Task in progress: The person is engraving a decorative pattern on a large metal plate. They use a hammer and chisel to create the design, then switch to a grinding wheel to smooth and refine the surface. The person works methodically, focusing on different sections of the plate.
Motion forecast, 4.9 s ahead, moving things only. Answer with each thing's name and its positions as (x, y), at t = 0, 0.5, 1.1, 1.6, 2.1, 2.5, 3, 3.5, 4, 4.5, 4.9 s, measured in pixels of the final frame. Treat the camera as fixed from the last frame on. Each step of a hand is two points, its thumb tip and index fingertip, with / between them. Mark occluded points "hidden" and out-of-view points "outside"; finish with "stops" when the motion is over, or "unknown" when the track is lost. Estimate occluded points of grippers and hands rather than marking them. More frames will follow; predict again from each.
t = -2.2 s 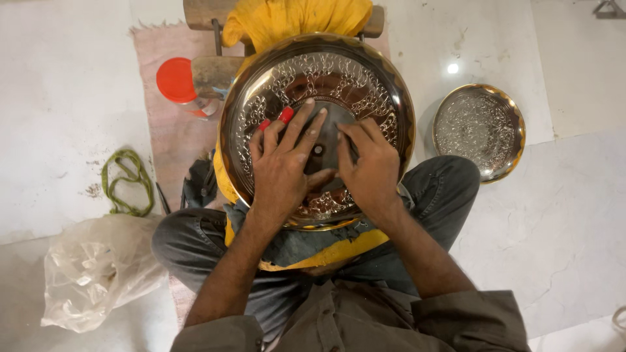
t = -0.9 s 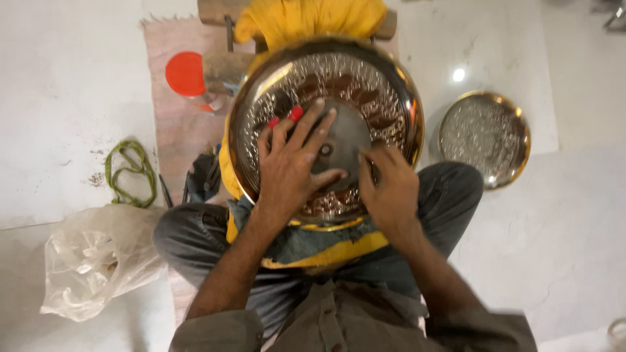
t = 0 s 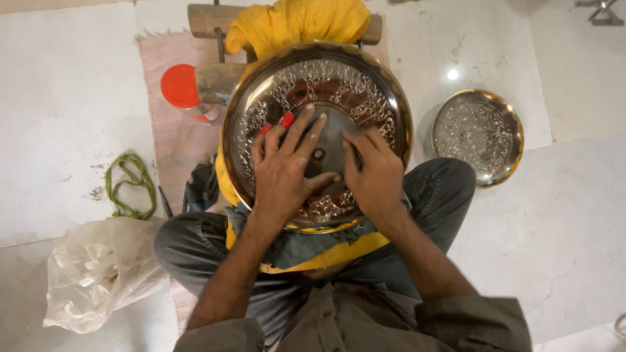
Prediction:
small metal engraving tool: (350, 144) (366, 166) (375, 167) (342, 193) (341, 198) (344, 195) (343, 197) (347, 195) (359, 156) (349, 153) (358, 167)
left hand: (335, 183)/(323, 118) (338, 180)/(324, 116) (340, 183)/(321, 120) (355, 196)/(348, 181) (330, 180)/(344, 185) (344, 202)/(347, 185) (341, 201)/(345, 187) (343, 199)/(346, 185) (333, 180)/(327, 112) stops
right hand: (352, 153)/(352, 143) (355, 155)/(354, 146) (378, 182)/(378, 169) (353, 197)/(346, 197) (351, 203)/(343, 198) (355, 196)/(345, 194) (353, 200)/(343, 194) (356, 196)/(345, 193) (355, 158)/(354, 147) (348, 158)/(347, 147) (352, 164)/(353, 153)

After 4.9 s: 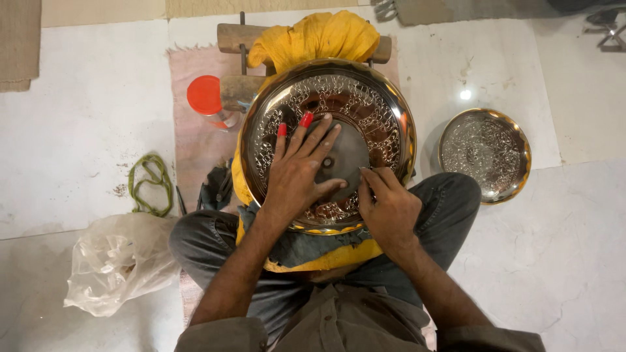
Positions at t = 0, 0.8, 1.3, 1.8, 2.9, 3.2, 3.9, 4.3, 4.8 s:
small metal engraving tool: (365, 176) (367, 172) (355, 152) (370, 181) (369, 181) (369, 174) (366, 169) (371, 177) (362, 160)

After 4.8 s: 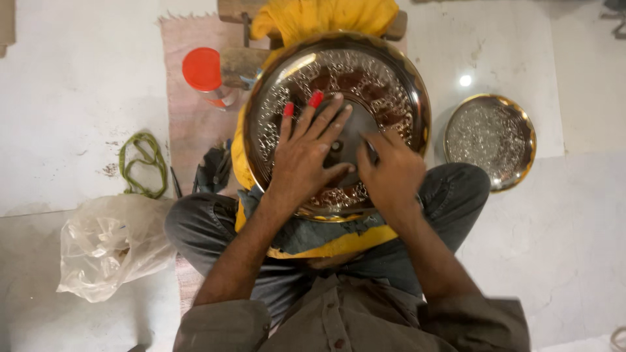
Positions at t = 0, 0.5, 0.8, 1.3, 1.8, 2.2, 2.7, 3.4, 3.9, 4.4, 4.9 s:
small metal engraving tool: (368, 145) (366, 141) (363, 134) (375, 161) (371, 151) (365, 136) (374, 154) (372, 145) (381, 161) (368, 135) (377, 155)

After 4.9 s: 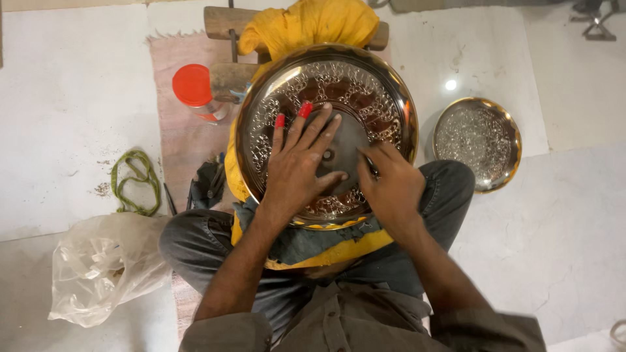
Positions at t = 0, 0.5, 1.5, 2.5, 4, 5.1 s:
small metal engraving tool: (368, 160) (372, 166) (369, 164) (353, 140) stops

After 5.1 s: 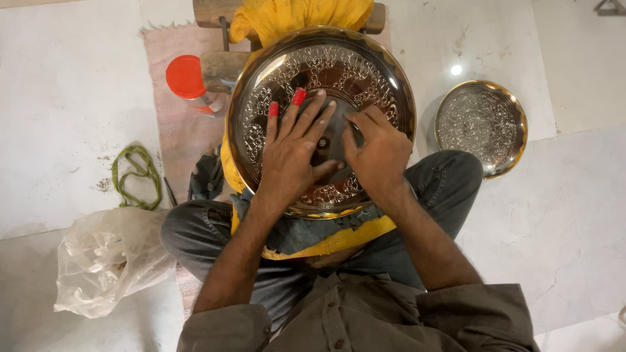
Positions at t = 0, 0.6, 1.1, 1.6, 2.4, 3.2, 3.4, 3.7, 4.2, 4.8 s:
small metal engraving tool: (353, 125) (371, 158) (355, 128) (363, 144) (369, 155) (374, 161) (354, 129) (366, 143) (358, 134) (369, 150)
right hand: (353, 139)/(355, 128) (362, 151)/(362, 140) (353, 139)/(356, 130) (355, 143)/(355, 133) (360, 147)/(360, 138) (361, 148)/(360, 136) (354, 140)/(356, 128) (360, 143)/(361, 135) (356, 142)/(356, 131) (359, 145)/(360, 136)

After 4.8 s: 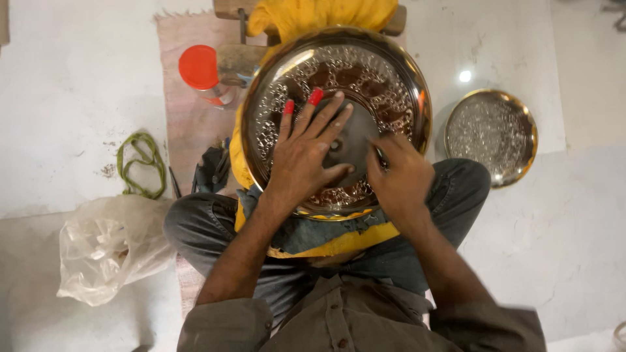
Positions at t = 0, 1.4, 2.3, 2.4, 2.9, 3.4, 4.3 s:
grey disc with center hole: (335, 145) (333, 142) (342, 168) (343, 166) (326, 158) (167, 62) (139, 53)
small metal engraving tool: (379, 154) (388, 179) (362, 174) (363, 173) (377, 179) (386, 178) (387, 185)
left hand: (348, 175)/(348, 107) (348, 168)/(328, 93) (322, 150)/(304, 133) (322, 151)/(308, 137) (299, 146)/(290, 128) (126, 52)/(116, 61) (185, 118)/(188, 115)
right hand: (369, 148)/(371, 138) (389, 185)/(387, 173) (367, 185)/(363, 168) (368, 183)/(363, 167) (382, 191)/(379, 171) (393, 192)/(387, 174) (391, 191)/(383, 179)

